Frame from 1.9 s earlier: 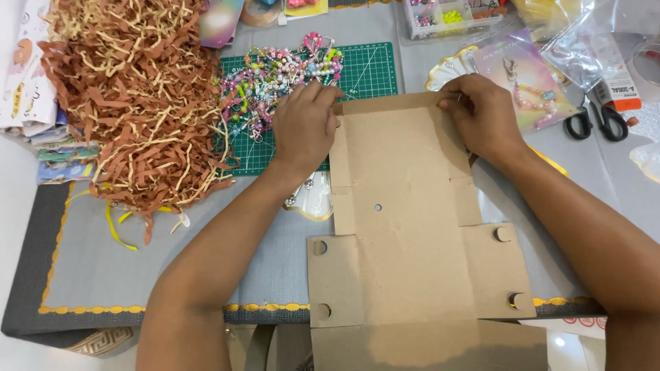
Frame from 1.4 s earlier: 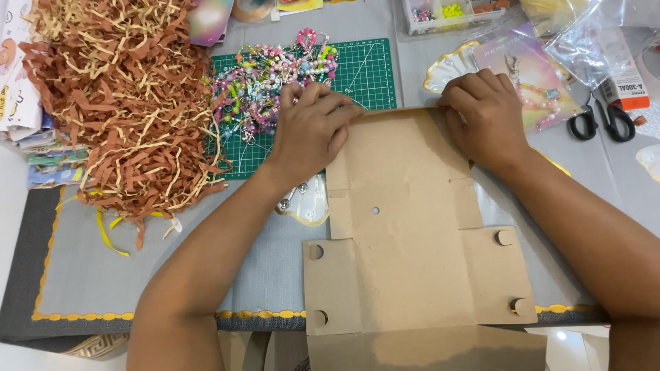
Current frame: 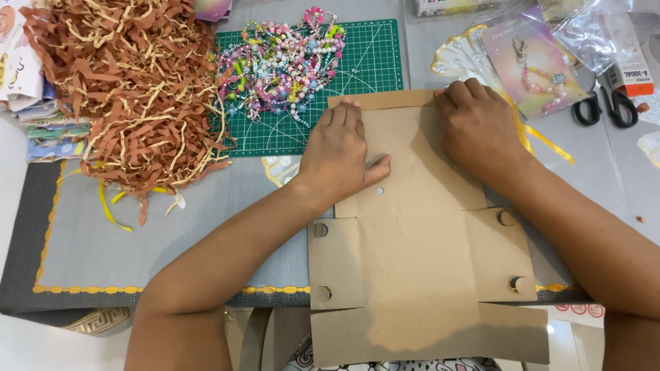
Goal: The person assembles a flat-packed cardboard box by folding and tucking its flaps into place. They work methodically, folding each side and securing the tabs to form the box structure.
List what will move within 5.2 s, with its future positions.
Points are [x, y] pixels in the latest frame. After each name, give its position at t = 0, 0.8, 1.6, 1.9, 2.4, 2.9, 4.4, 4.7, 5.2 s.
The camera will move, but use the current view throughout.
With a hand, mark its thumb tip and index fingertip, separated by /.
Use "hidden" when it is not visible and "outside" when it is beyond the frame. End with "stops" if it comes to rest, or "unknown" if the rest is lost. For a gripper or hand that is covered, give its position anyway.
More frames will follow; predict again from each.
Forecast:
brown flat-packed cardboard box: [411, 216] [412, 217] [411, 217] [411, 217] [412, 220] [414, 218] [358, 135] [364, 133] [356, 139]
left hand: [394, 160]/[355, 114] [409, 164]/[385, 103] [401, 170]/[352, 106] [395, 173]/[352, 106] [393, 173]/[342, 108] [369, 112]/[350, 83] [188, 136]/[193, 140] [359, 225]/[360, 155] [349, 179]/[345, 181]
right hand: [445, 111]/[446, 104] [403, 125]/[402, 91] [398, 117]/[419, 83] [377, 153]/[378, 102] [393, 156]/[437, 94] [410, 151]/[476, 100] [406, 227]/[402, 193] [440, 186]/[439, 189] [491, 192]/[500, 163]

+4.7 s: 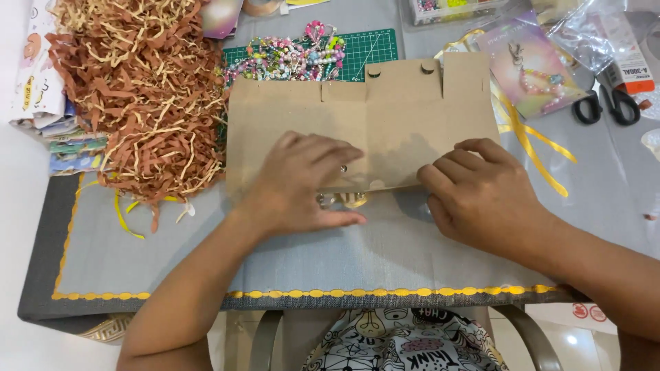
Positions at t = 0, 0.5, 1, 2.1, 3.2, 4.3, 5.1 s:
brown flat-packed cardboard box: [365, 134] [357, 141] [355, 153] [352, 137] stops
left hand: [363, 223]/[362, 155] [352, 180]/[348, 182] [371, 261]/[393, 185] [377, 188]/[390, 180] [408, 230]/[412, 182] [366, 157]/[368, 162] [394, 206]/[398, 172]
right hand: [441, 184]/[440, 186] [493, 189]/[502, 160] [449, 258]/[462, 184] [454, 164]/[465, 124] [495, 173]/[527, 157] [418, 147]/[418, 133] [411, 148]/[411, 148]

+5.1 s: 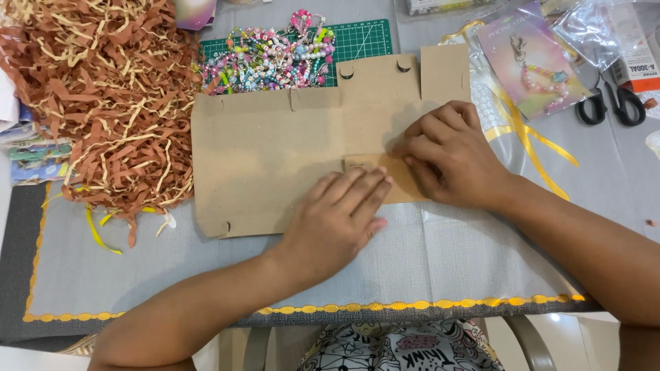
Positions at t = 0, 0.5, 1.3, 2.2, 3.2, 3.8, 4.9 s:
brown flat-packed cardboard box: [339, 145] [342, 142] [360, 113] [361, 124] [360, 122] stops
left hand: [387, 219]/[391, 183] [385, 245]/[373, 178] [345, 176]/[334, 160] [353, 197]/[360, 178] [297, 214]/[309, 194] [297, 188]/[295, 198] [254, 210]/[261, 138]
right hand: [405, 154]/[405, 154] [392, 173]/[389, 173] [405, 175]/[410, 151] [379, 196]/[364, 177] [376, 199]/[354, 187] [346, 222]/[317, 191] [330, 206]/[301, 194]

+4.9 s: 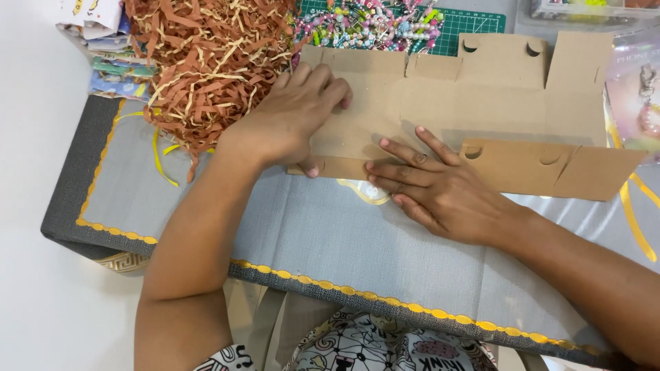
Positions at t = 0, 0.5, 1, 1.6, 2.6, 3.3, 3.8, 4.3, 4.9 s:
brown flat-packed cardboard box: [455, 118] [456, 118] [453, 118] [455, 112] [447, 133] [456, 131] [446, 107] [484, 120] [480, 127]
left hand: [309, 182]/[339, 112] [298, 185]/[327, 105] [321, 182]/[340, 83] [375, 203]/[387, 155] [339, 71]/[364, 106] [407, 164]/[388, 84] [350, 99]/[353, 28] [384, 279]/[428, 176] [363, 191]/[387, 178]
right hand: [395, 198]/[368, 179] [395, 197]/[369, 178] [400, 202]/[369, 177] [447, 130]/[450, 103] [533, 117]/[517, 105] [531, 87]/[531, 101] [545, 89]/[528, 87] [573, 137]/[554, 172] [482, 249]/[479, 184]

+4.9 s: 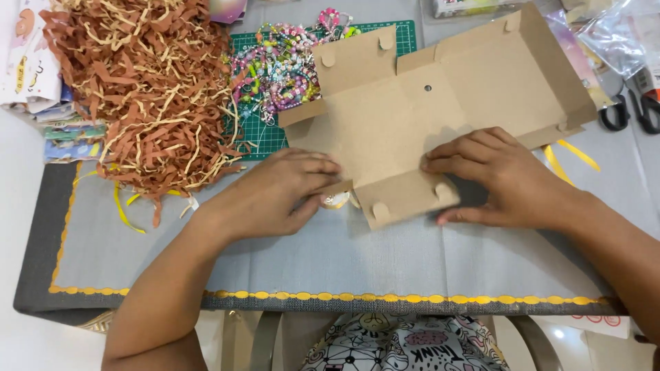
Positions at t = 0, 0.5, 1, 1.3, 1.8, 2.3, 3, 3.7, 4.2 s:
brown flat-packed cardboard box: [410, 118] [431, 124] stops
left hand: [321, 198]/[342, 181] [318, 174]/[318, 127] [343, 202]/[366, 175] [367, 223]/[370, 168] [365, 244]/[349, 178] [346, 229]/[312, 182] [408, 180]/[401, 175] [423, 204]/[441, 177] [417, 203]/[439, 175]
right hand: [440, 228]/[424, 170] [439, 174]/[457, 133] [438, 166]/[403, 162] [387, 222]/[368, 177] [404, 209]/[389, 178] [419, 202]/[405, 178] [462, 181]/[455, 161] [457, 174]/[464, 169] [485, 178]/[507, 168]

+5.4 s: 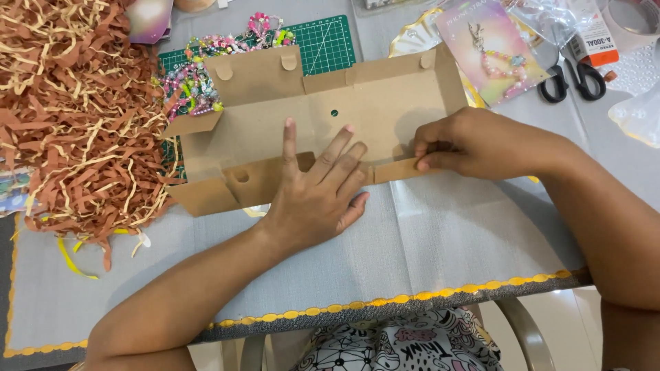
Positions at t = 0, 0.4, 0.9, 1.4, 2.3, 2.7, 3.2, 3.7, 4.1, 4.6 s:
brown flat-packed cardboard box: [317, 128] [307, 130] [306, 130] [305, 131] [321, 130] [333, 124] [363, 100] [349, 104] stops
left hand: [366, 189]/[359, 173] [381, 211]/[385, 173] [376, 218]/[378, 176] [374, 213]/[377, 177] [362, 192]/[361, 204] [360, 204]/[356, 211] [350, 166]/[340, 181] [369, 280]/[366, 221] [376, 232]/[340, 223] [349, 228]/[319, 240]
right hand: [423, 167]/[424, 170] [396, 178]/[405, 165] [430, 173]/[442, 163] [453, 163]/[465, 157] [469, 106]/[463, 63] [456, 108]/[462, 76] [493, 120]/[502, 119] [442, 153]/[434, 151] [467, 203]/[439, 169] [445, 191]/[441, 190]

